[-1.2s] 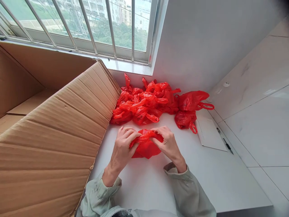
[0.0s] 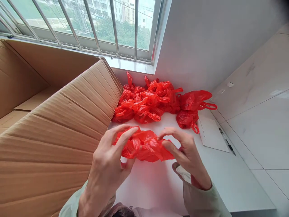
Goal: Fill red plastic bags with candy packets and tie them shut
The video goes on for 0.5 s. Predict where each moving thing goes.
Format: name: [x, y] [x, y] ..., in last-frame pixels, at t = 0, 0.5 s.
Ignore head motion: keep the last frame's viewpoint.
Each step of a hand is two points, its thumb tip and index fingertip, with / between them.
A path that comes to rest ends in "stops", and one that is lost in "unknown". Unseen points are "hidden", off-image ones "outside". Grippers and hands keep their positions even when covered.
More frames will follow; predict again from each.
red plastic bag with candy: [147, 146] [142, 150]
left hand: [134, 148]/[135, 133] [104, 131]/[102, 129]
right hand: [165, 141]/[159, 141] [159, 157]/[158, 143]

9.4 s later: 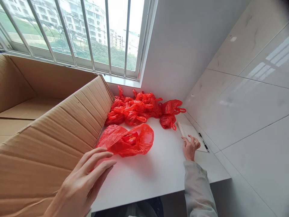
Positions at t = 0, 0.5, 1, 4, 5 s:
red plastic bag with candy: [128, 141] [130, 139] [130, 145] [128, 155] [129, 152]
red candy packets: [131, 139] [131, 139] [129, 142] [129, 145] [132, 141]
left hand: [109, 171]/[116, 163] [122, 142]/[125, 139] [117, 141]/[114, 146] [128, 141]/[126, 141] [130, 133]/[130, 138]
right hand: [186, 141]/[181, 139] [138, 144]/[130, 144] [140, 143]/[133, 137] [133, 136]/[134, 142] [130, 134]/[133, 136]

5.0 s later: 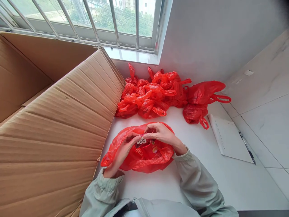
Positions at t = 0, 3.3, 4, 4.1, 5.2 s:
red candy packets: [145, 145] [148, 148] [148, 149] [148, 150] [150, 146]
left hand: [143, 134]/[142, 139] [145, 138]/[145, 138] [139, 134]/[141, 134] [138, 134]/[140, 134] [140, 147]/[143, 139]
right hand: [143, 136]/[146, 138] [146, 137]/[150, 140] [152, 140]/[151, 138] [156, 150]/[156, 145] [174, 149]/[173, 151]

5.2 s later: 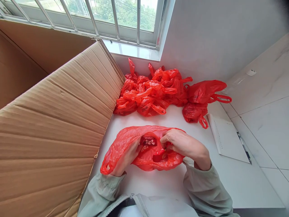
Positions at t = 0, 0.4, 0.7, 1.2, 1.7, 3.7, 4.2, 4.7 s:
red plastic bag with candy: [144, 151] [145, 149] [146, 147] [146, 146] [146, 152] [152, 175] hidden outside
red candy packets: [148, 145] [149, 147] [150, 145] [150, 143] [148, 157] [148, 157] hidden hidden
left hand: [138, 145]/[142, 137] [141, 152]/[148, 149] [144, 153]/[147, 150] [141, 146]/[148, 144] [122, 149]/[128, 136] unknown
right hand: [173, 148]/[172, 150] [161, 148]/[160, 149] [158, 146]/[158, 147] [161, 140]/[158, 145] [172, 155]/[163, 150] [246, 152]/[253, 148] unknown

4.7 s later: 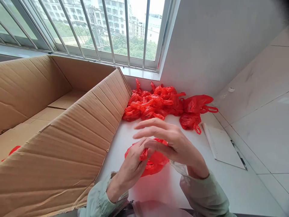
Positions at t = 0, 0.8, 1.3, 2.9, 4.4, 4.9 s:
red plastic bag with candy: [151, 162] [144, 156] [143, 163] hidden [25, 134] [25, 134]
right hand: [149, 144]/[137, 142] [157, 168]/[152, 169] [151, 144]/[145, 147] unknown

